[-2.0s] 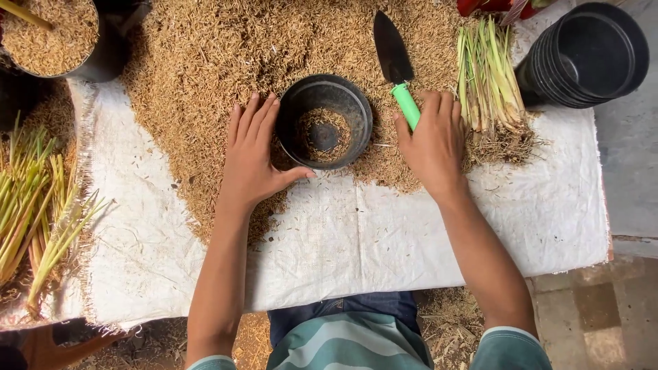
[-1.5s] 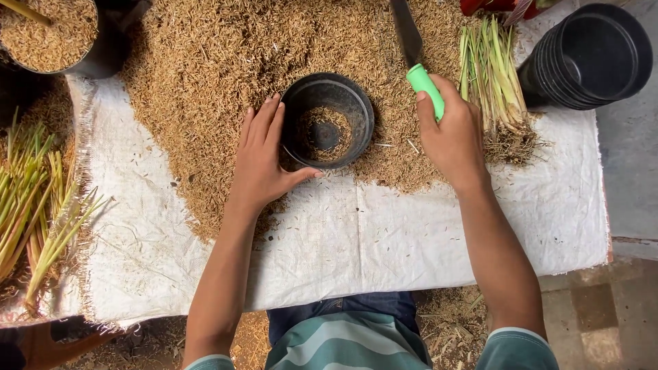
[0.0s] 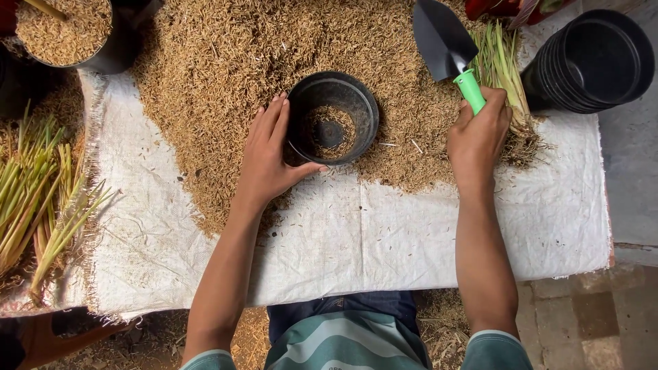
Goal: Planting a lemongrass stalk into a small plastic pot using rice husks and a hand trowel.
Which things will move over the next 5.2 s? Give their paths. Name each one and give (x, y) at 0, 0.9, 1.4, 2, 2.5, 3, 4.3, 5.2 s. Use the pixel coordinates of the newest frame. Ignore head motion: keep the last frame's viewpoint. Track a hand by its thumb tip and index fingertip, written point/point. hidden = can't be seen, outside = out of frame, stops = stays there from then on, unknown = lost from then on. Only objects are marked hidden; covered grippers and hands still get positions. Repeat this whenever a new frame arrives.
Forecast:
hand trowel with green handle and black blade: (460, 65) (466, 66) (456, 64) (467, 38) (457, 71) (453, 72) (416, 89) (408, 90)
right hand: (470, 108)/(480, 91) (457, 111)/(479, 90) (456, 107)/(474, 83) (469, 84)/(489, 52) (447, 107)/(466, 91) (448, 105)/(456, 93) (433, 122)/(423, 109) (418, 132)/(425, 107)

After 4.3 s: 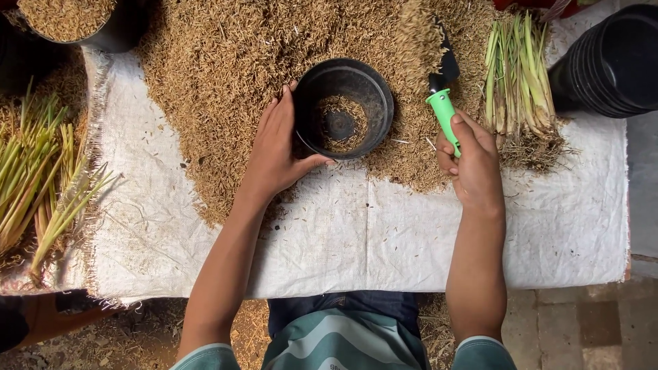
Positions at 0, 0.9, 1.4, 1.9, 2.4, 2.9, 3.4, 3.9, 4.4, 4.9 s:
hand trowel with green handle and black blade: (437, 82) (428, 83) (472, 72) (472, 87) (459, 77) (452, 74) (401, 92) (440, 78) (491, 67) (467, 81)
right hand: (453, 119)/(442, 104) (435, 129)/(444, 102) (468, 116)/(488, 92) (463, 122)/(473, 108) (473, 105)/(458, 110) (469, 112)/(451, 114) (426, 136)/(422, 106) (448, 125)/(454, 101) (478, 115)/(500, 91) (467, 113)/(466, 101)

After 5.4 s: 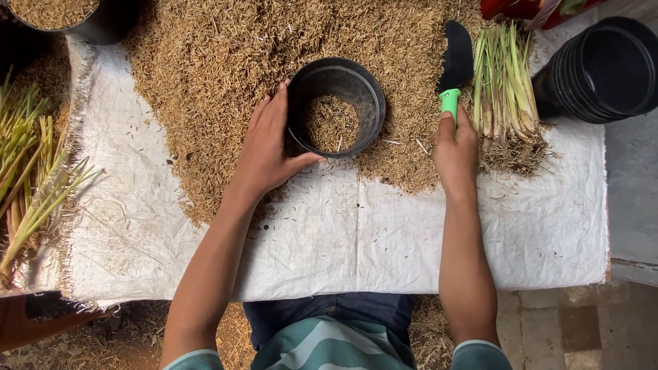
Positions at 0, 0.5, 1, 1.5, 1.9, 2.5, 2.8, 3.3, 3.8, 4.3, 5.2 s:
hand trowel with green handle and black blade: (451, 82) (452, 76) (399, 94) (446, 72) (456, 72) (468, 77) (460, 79) (452, 79) (423, 84) (416, 80) (472, 81)
right hand: (450, 116)/(455, 105) (471, 106)/(455, 118) (427, 136)/(417, 113) (453, 117)/(459, 96) (456, 118)/(470, 95) (460, 114)/(472, 98) (461, 118)/(466, 103) (470, 106)/(449, 110) (454, 118)/(434, 103) (437, 125)/(430, 101) (465, 119)/(480, 102)

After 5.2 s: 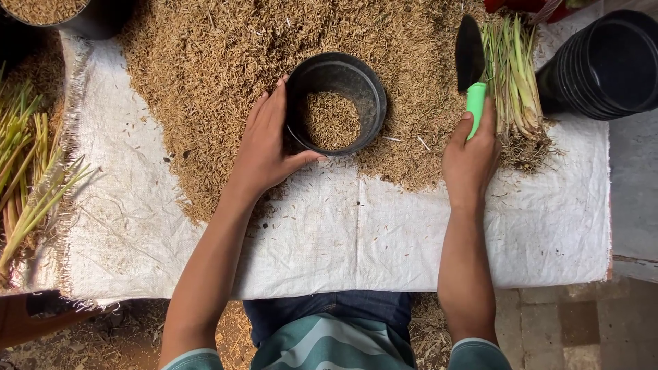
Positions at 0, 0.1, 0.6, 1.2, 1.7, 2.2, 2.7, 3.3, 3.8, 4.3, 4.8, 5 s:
hand trowel with green handle and black blade: (475, 77) (466, 85) (458, 83) (444, 83) (443, 74) (403, 84) (375, 82) (353, 70) (330, 88) (340, 82) (371, 80) (386, 75)
right hand: (467, 117)/(482, 99) (462, 119)/(474, 104) (454, 121)/(463, 105) (453, 112)/(437, 110) (464, 107)/(449, 114) (427, 137)/(414, 111) (368, 138)/(373, 99) (340, 68)/(324, 83) (323, 83)/(319, 75) (332, 78)/(329, 79) (360, 77)/(364, 94) (376, 70)/(378, 93)

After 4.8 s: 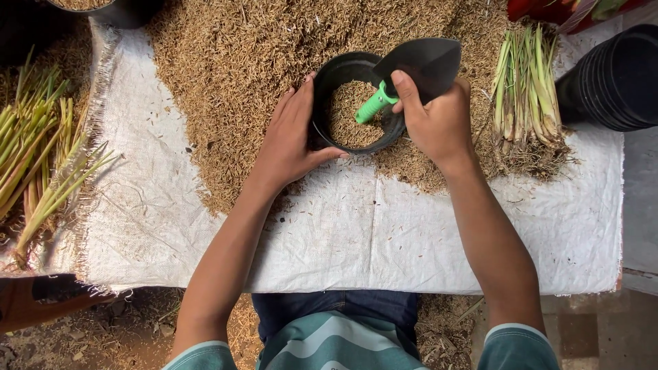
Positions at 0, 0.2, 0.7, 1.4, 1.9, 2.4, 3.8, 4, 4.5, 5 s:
hand trowel with green handle and black blade: (401, 80) (416, 76) (419, 78) (364, 93) (385, 120) (400, 89) (406, 112) (405, 99) (374, 64) (348, 101)
right hand: (391, 77)/(392, 94) (407, 70)/(406, 94) (412, 70)/(412, 73) (361, 90)/(360, 79) (383, 110)/(378, 118) (398, 83)/(400, 87) (406, 106)/(396, 105) (407, 93)/(404, 96) (379, 57)/(381, 61) (352, 96)/(350, 100)

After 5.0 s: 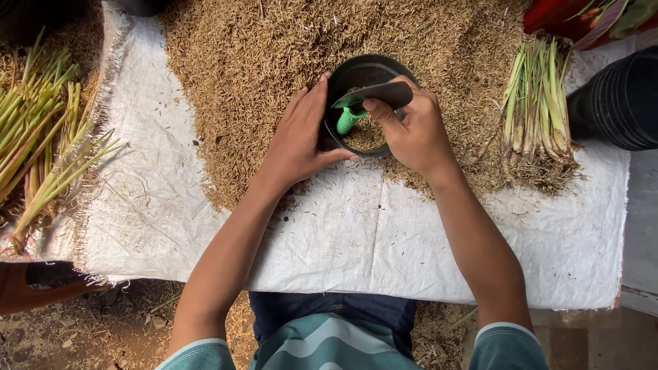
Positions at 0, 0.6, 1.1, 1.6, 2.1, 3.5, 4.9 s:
hand trowel with green handle and black blade: (363, 103) (408, 115) (405, 94) (388, 98) (383, 94) (386, 86) (399, 90)
right hand: (368, 98)/(365, 102) (412, 111)/(408, 109) (412, 91)/(406, 107) (390, 93)/(387, 107) (388, 90)/(388, 106) (385, 80)/(395, 105) (405, 85)/(400, 90)

